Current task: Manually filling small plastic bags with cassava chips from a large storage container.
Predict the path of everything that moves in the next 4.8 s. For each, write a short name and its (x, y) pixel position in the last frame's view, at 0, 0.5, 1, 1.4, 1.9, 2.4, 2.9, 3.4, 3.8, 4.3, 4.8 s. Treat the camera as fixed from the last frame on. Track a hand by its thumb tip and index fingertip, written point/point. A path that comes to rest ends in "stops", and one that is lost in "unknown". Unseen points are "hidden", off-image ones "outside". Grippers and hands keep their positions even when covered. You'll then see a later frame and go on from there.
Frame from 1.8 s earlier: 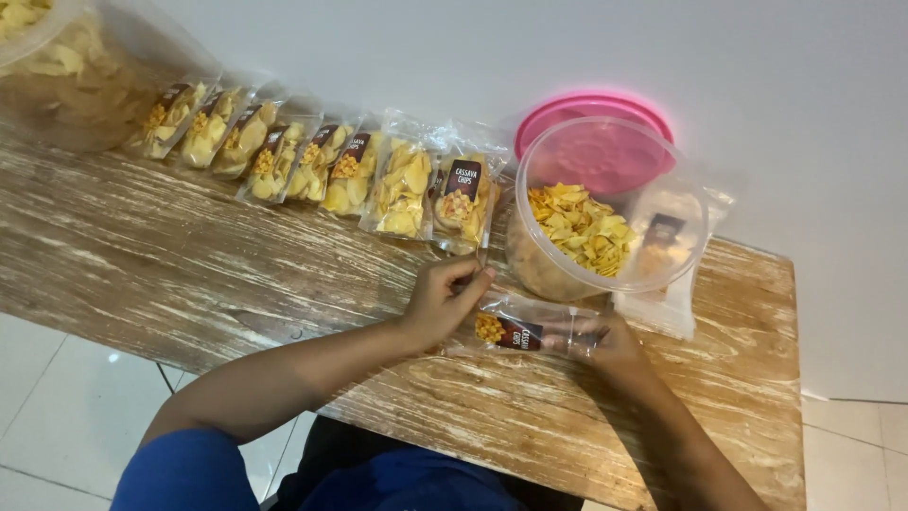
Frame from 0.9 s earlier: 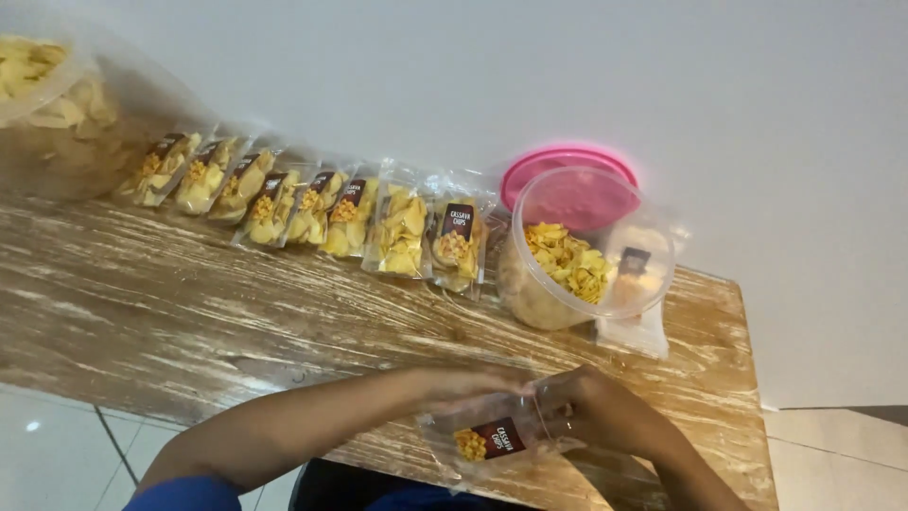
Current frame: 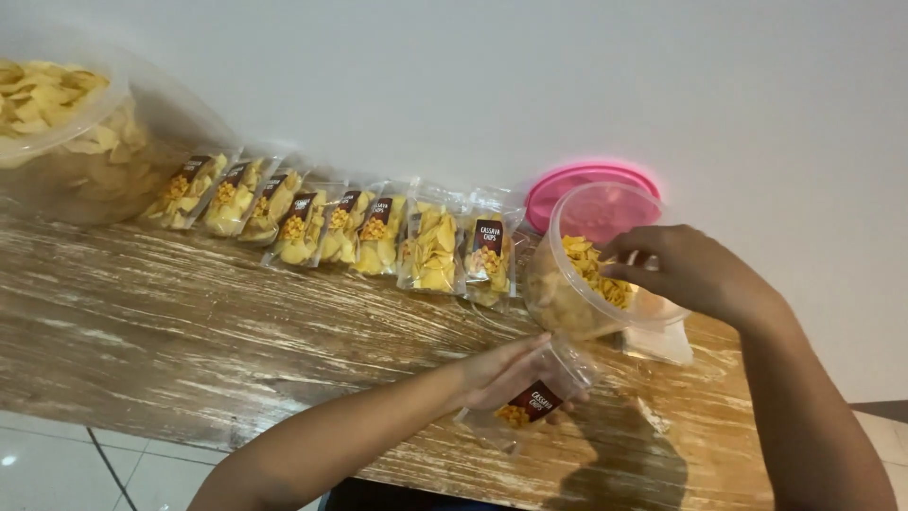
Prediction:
clear cassava chips pouch with brown label: (531, 396) (533, 390) (525, 379) (521, 374) (519, 373) (517, 375) (517, 372) (518, 374) (519, 374) (521, 374) (528, 379)
handful of yellow cassava chips: hidden hidden hidden (606, 267) (611, 265) (612, 260) (626, 278) (633, 269) (637, 272) (641, 273) (653, 276)
left hand: (550, 337)/(588, 364) (547, 321)/(582, 358) (523, 315)/(555, 338) (518, 295)/(554, 315) (522, 309)/(557, 321) (518, 308)/(550, 315) (517, 309)/(563, 333) (519, 313)/(578, 352) (521, 313)/(571, 331) (524, 312)/(576, 355) (532, 324)/(575, 343)
right hand: (605, 271)/(597, 262) (585, 283)/(574, 271) (598, 290)/(573, 260) (605, 286)/(588, 262) (601, 272)/(592, 277) (606, 266)/(612, 276) (627, 285)/(609, 279) (636, 277)/(611, 262) (642, 280)/(618, 271) (642, 280)/(623, 276) (665, 289)/(639, 279)

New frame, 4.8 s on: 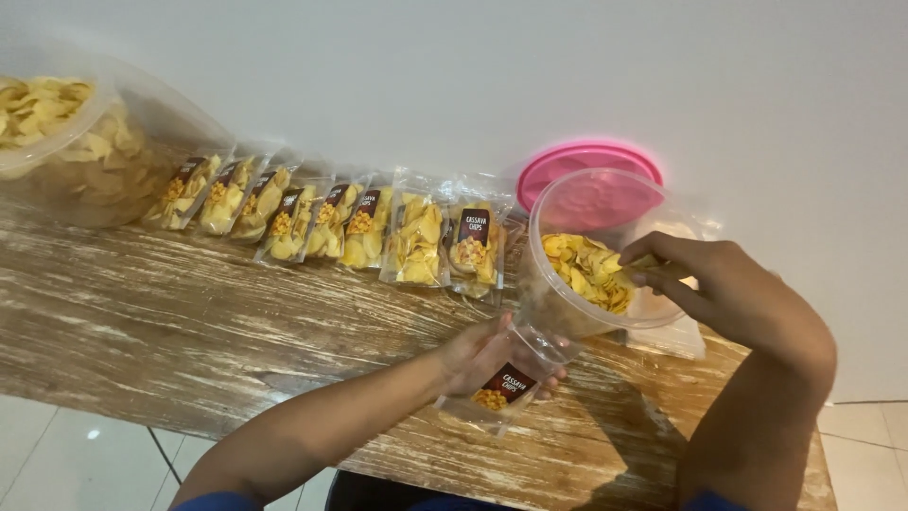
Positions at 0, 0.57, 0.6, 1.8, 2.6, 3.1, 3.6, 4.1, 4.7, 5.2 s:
handful of yellow cassava chips: (644, 267) (607, 317) (606, 317) (581, 333) (584, 332) (577, 331) (565, 341) stops
left hand: (508, 320)/(562, 339) (504, 332)/(565, 348) (504, 332)/(565, 347) (506, 336)/(562, 348) (508, 337)/(570, 356) (510, 337)/(570, 356) (509, 337)/(565, 353) (508, 338)/(566, 348) (509, 339)/(561, 361) (509, 339)/(565, 356)
right hand: (657, 281)/(629, 270) (607, 329)/(584, 312) (605, 330)/(581, 313) (583, 333)/(561, 324) (586, 341)/(561, 323) (584, 339)/(562, 331) (577, 345)/(573, 350) (567, 346)/(548, 336) (566, 309)/(537, 341) (559, 308)/(521, 310)

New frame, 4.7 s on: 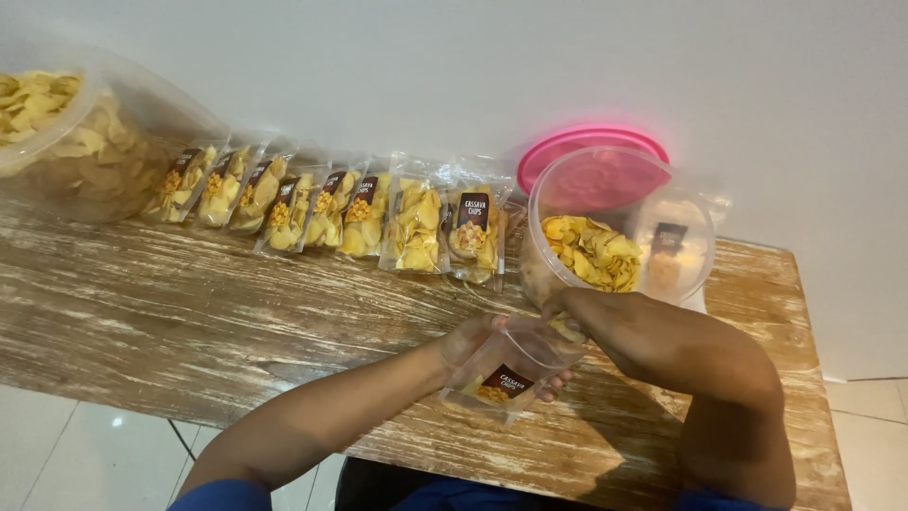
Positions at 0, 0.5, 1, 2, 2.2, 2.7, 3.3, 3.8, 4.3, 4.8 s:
right hand: (562, 291)/(535, 324) (554, 291)/(519, 294) (563, 316)/(546, 319) (588, 344)/(540, 314) (583, 329)/(542, 313) (577, 340)/(549, 343) (586, 328)/(546, 326) (584, 325)/(558, 330) (555, 303)/(537, 336) (556, 291)/(543, 347)

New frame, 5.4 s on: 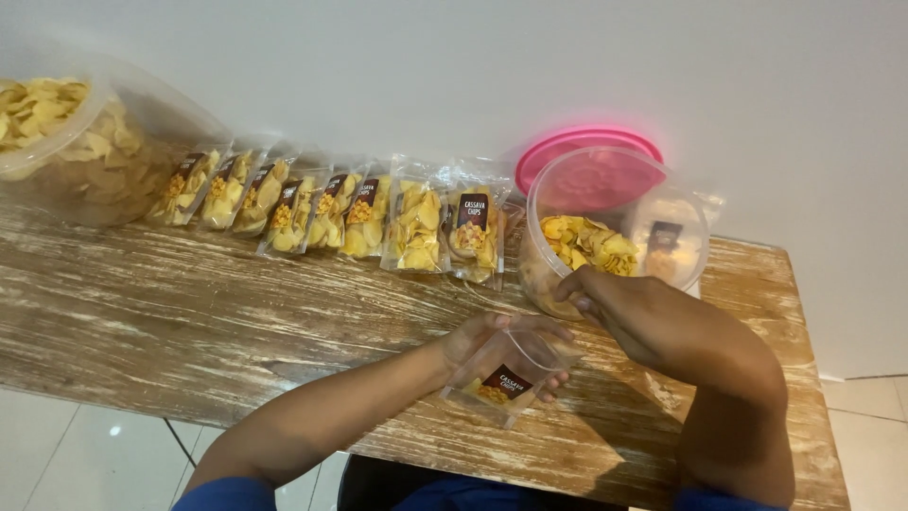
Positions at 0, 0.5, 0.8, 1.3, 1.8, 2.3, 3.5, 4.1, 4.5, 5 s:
handful of yellow cassava chips: hidden hidden hidden (580, 345) hidden hidden (603, 267) (567, 343) hidden hidden
left hand: (510, 323)/(571, 344) (509, 322)/(569, 333) (511, 323)/(569, 326) (509, 324)/(568, 335) (511, 322)/(569, 333) (511, 322)/(570, 342) (514, 322)/(568, 341) (511, 321)/(565, 334) (509, 310)/(555, 337) (508, 312)/(549, 336)
right hand: (585, 297)/(579, 317) (570, 340)/(577, 336) (558, 299)/(525, 317) (601, 342)/(562, 347) (566, 324)/(571, 335) (577, 305)/(554, 297) (613, 283)/(587, 257) (601, 338)/(552, 335) (589, 335)/(531, 327) (591, 342)/(545, 342)

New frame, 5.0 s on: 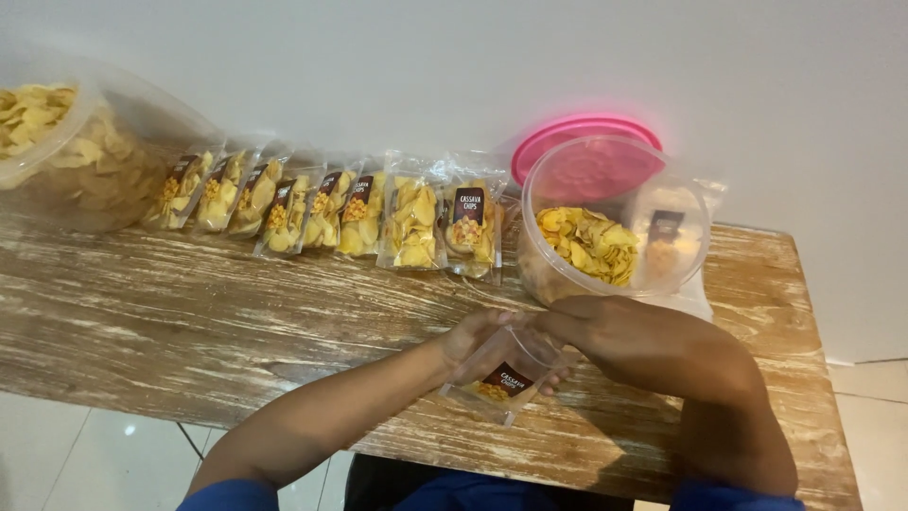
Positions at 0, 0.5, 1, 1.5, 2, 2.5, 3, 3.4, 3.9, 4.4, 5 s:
handful of yellow cassava chips: hidden hidden hidden hidden hidden hidden hidden hidden (594, 254) (599, 255) (594, 223)
left hand: (508, 308)/(550, 331) (514, 316)/(569, 328) (509, 316)/(568, 329) (500, 310)/(553, 320) (505, 310)/(564, 307) (506, 304)/(563, 299) (510, 306)/(566, 300) (505, 292)/(565, 291) (503, 287)/(560, 291) (502, 281)/(552, 296) (504, 288)/(561, 296)
right hand: (592, 336)/(545, 337) (581, 329)/(553, 328) (603, 323)/(617, 330) (557, 361)/(565, 368) (574, 340)/(564, 354) (580, 261)/(557, 233) (555, 281)/(524, 252) (571, 290)/(532, 267) (598, 275)/(574, 249) (596, 271)/(578, 251) (583, 231)/(569, 226)

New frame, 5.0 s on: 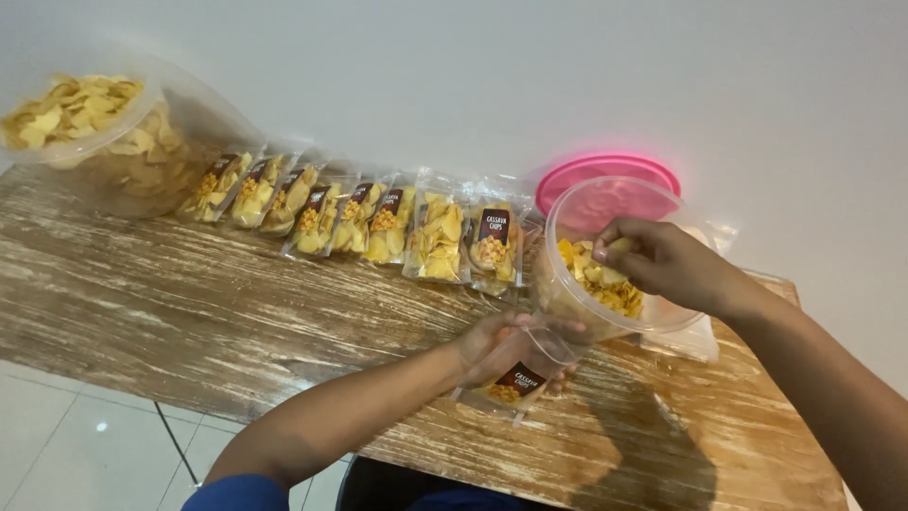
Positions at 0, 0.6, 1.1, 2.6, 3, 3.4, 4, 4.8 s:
handful of yellow cassava chips: (617, 251) (578, 318) (572, 335) (587, 332) (580, 338) hidden hidden hidden
left hand: (525, 306)/(578, 319) (528, 325)/(568, 329) (527, 325)/(575, 329) (530, 329)/(577, 349) (529, 331)/(580, 334) (529, 331)/(582, 342) (532, 329)/(584, 350) (528, 333)/(578, 348)
right hand: (606, 258)/(592, 252) (583, 317)/(564, 310) (583, 338)/(571, 332) (598, 337)/(583, 333) (588, 344)/(569, 332) (586, 343)/(584, 339) (594, 329)/(601, 340) (599, 341)/(606, 354)

